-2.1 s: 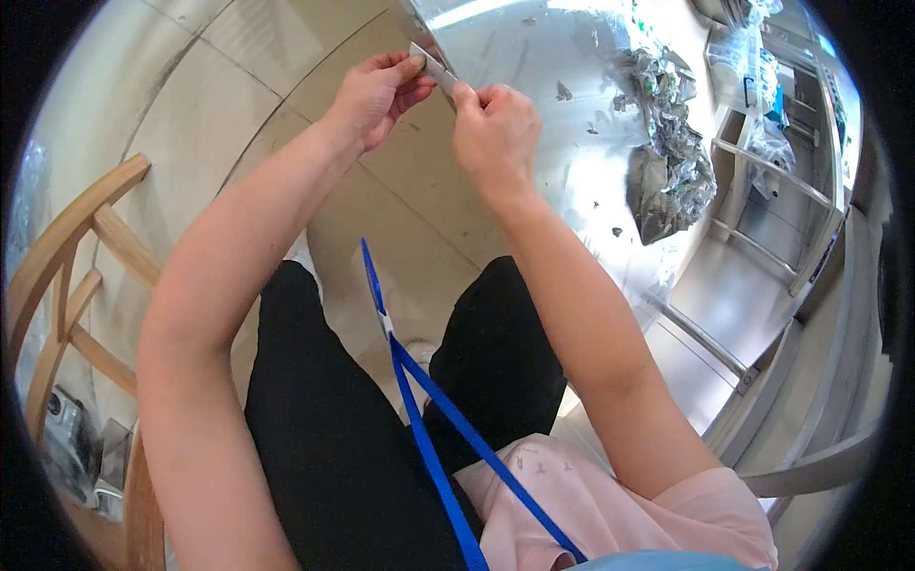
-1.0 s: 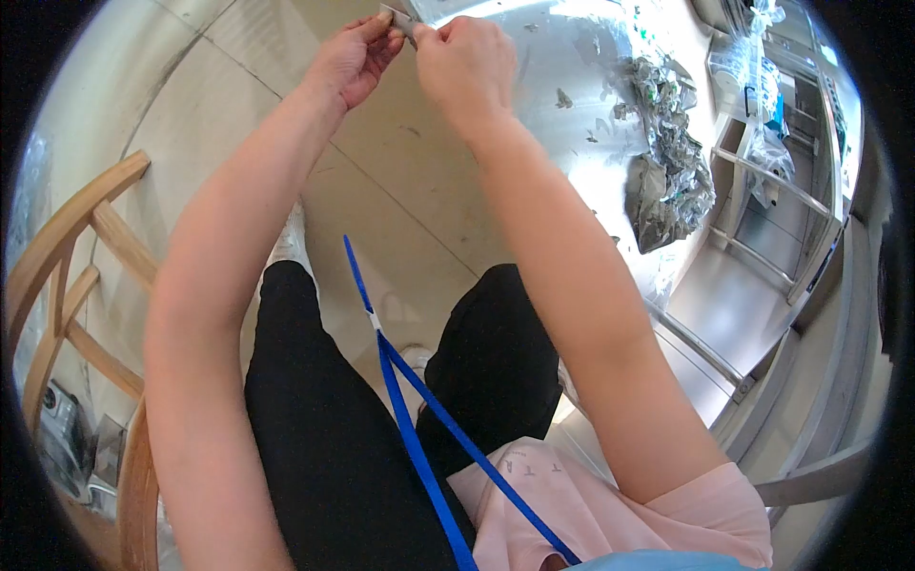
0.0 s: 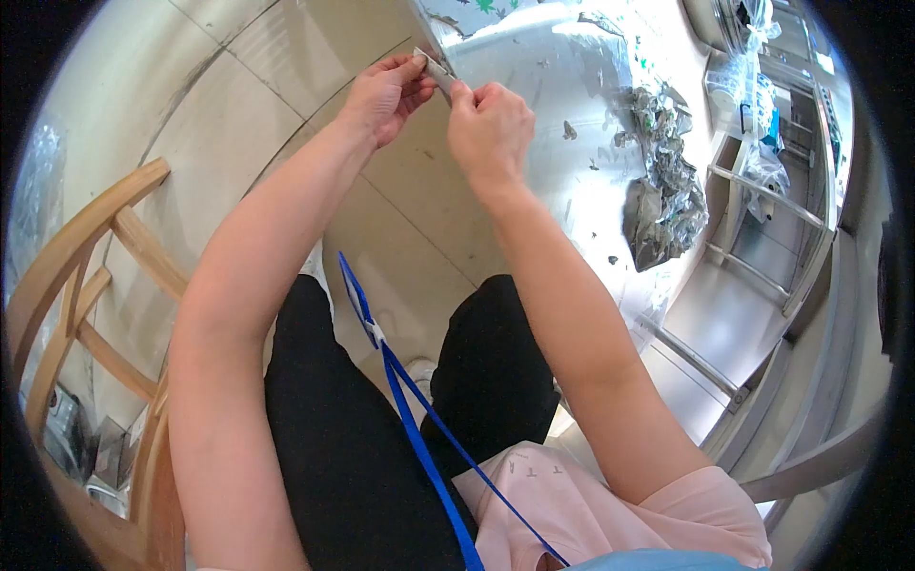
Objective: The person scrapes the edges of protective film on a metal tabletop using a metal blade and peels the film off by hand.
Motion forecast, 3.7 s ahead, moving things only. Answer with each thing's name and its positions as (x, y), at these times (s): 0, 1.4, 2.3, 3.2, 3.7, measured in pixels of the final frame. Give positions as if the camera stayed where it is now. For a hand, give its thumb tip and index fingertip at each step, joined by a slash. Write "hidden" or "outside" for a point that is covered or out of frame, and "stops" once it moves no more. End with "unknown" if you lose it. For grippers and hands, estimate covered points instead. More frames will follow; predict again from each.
flat metal blade: (439, 74) (442, 79) (429, 54) (455, 103) (451, 84)
left hand: (417, 56)/(421, 60) (423, 59)/(424, 59) (405, 31)/(405, 35) (432, 77)/(433, 79) (427, 58)/(429, 63)
right hand: (459, 85)/(467, 106) (465, 103)/(449, 119) (449, 72)/(444, 87) (470, 131)/(462, 143) (469, 107)/(460, 124)

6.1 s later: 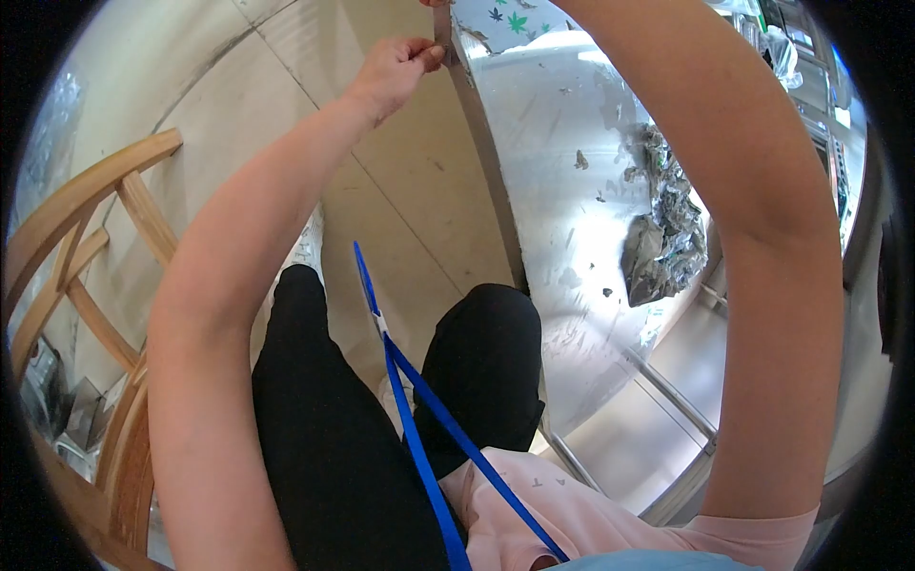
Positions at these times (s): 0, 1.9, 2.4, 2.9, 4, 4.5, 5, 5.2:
flat metal blade: (442, 26) hidden (441, 25) (449, 50) (643, 93) (631, 105) (495, 71) (454, 67)

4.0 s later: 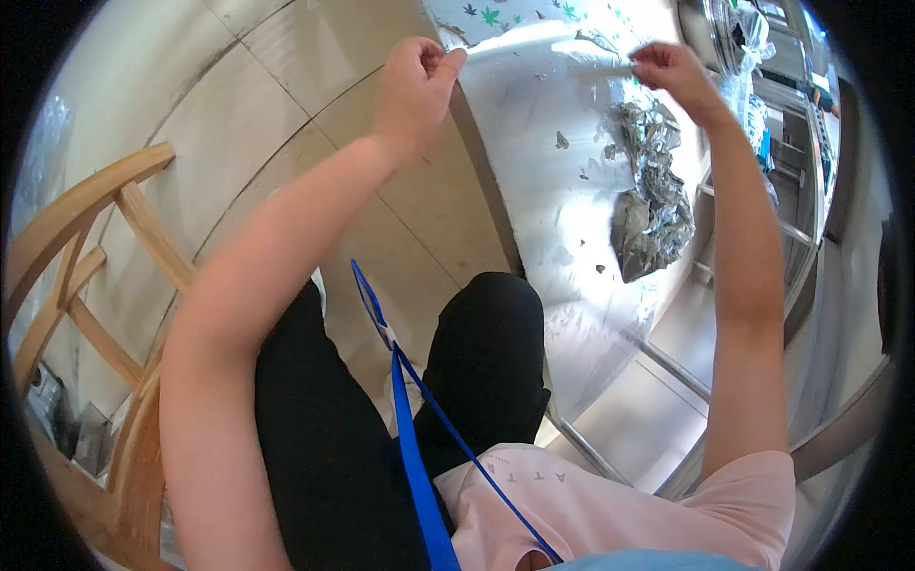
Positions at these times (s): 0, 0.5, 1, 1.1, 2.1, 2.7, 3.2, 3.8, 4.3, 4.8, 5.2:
flat metal blade: (612, 70) (603, 83) (472, 62) (434, 62) (441, 71) (442, 77) (452, 85) (540, 79) (480, 65) (466, 53) (466, 46)
left hand: (467, 59)/(447, 69) (529, 31)/(513, 22) unknown
right hand: (637, 56)/(629, 53) (638, 104)/(636, 97) unknown

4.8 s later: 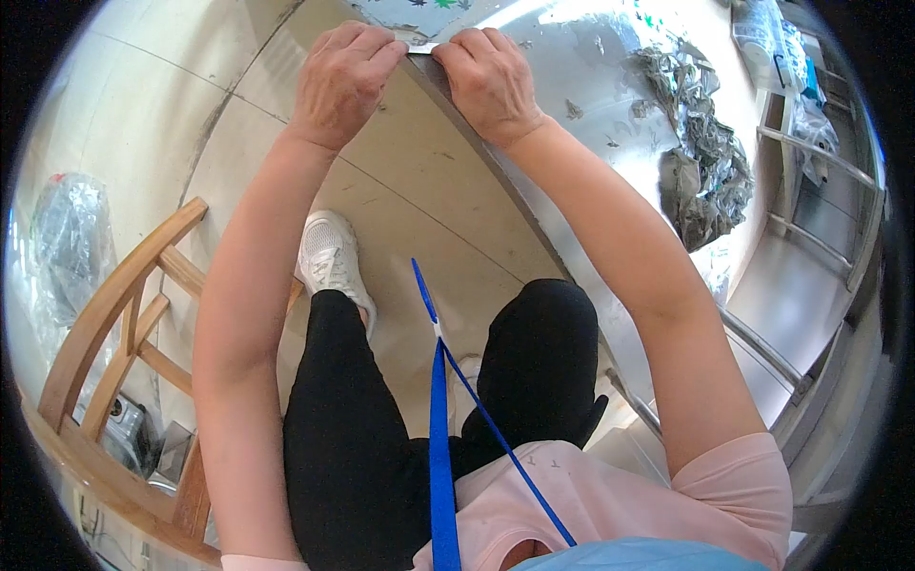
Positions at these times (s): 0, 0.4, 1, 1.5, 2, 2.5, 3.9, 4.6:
flat metal blade: (420, 49) (420, 43) (415, 36) (393, 48) (389, 37) (503, 16) hidden (519, 18)
left hand: (383, 58)/(398, 45) (385, 50)/(398, 37) (388, 38)/(397, 30) (311, 45)/(339, 56) (377, 29)/(387, 49) (394, 21)/(384, 8) (391, 17)/(387, 7) outside
right hand: (448, 66)/(448, 62) (448, 59)/(449, 56) (448, 50)/(446, 49) (442, 69)/(443, 65) (427, 63)/(432, 60) (526, 32)/(522, 26) (392, 13)/(400, 17) outside

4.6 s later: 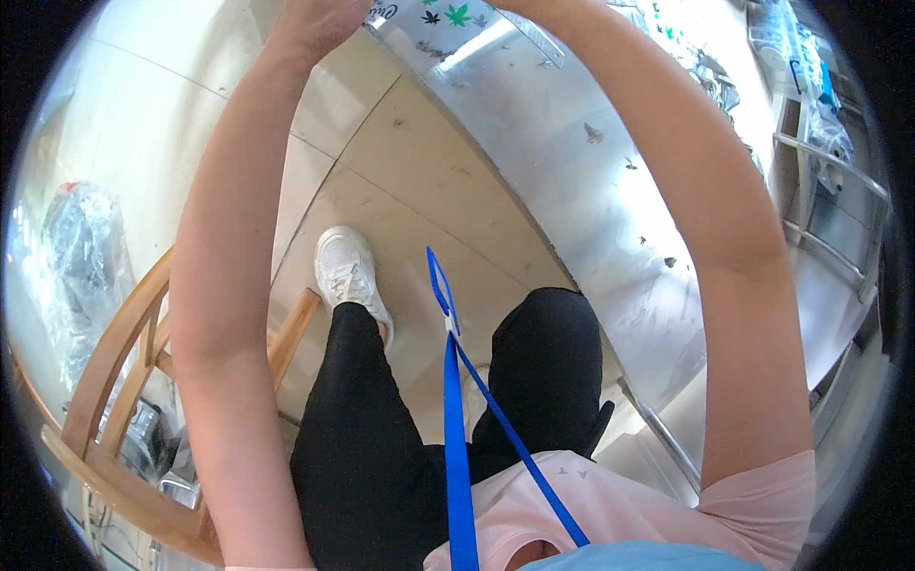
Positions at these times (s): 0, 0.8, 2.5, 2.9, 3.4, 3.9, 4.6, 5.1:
round wooden stool: (143, 407) (143, 407) (137, 462) hidden hidden hidden hidden hidden
left hand: outside outside (84, 486)/(93, 497) unknown

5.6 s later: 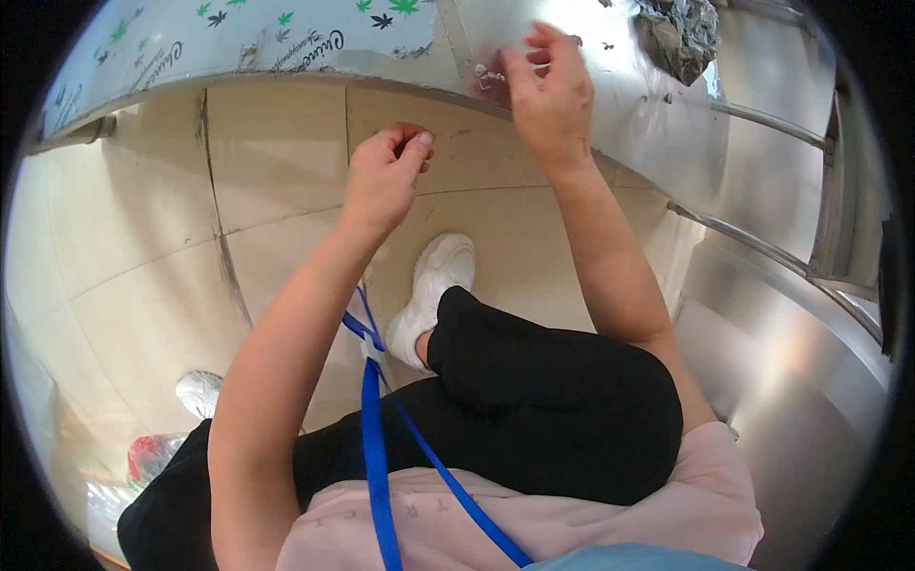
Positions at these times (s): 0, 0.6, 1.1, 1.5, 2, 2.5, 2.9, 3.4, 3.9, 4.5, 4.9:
flat metal blade: (457, 43) (463, 39) (460, 61) (487, 66) (458, 108) (427, 123) (404, 94) (405, 95) (401, 94) (350, 28) (391, 69)
left hand: (428, 135)/(429, 143) (440, 101)/(441, 108) (420, 114)/(423, 125) (471, 101)/(473, 99) (437, 123)/(431, 116) (399, 126)/(397, 122) (371, 92)/(375, 90) (370, 92)/(373, 87) (366, 90)/(372, 87) (295, 41)/(305, 40) (355, 69)/(356, 82)
right hand: (514, 51)/(522, 42) (485, 66)/(486, 35) (491, 104)/(498, 91) (517, 92)/(506, 91) (607, 38)/(623, 23) (461, 133)/(452, 127) (444, 104)/(439, 100) (447, 100)/(441, 98) (447, 98)/(441, 99) (539, 61)/(538, 46) (435, 94)/(433, 66)

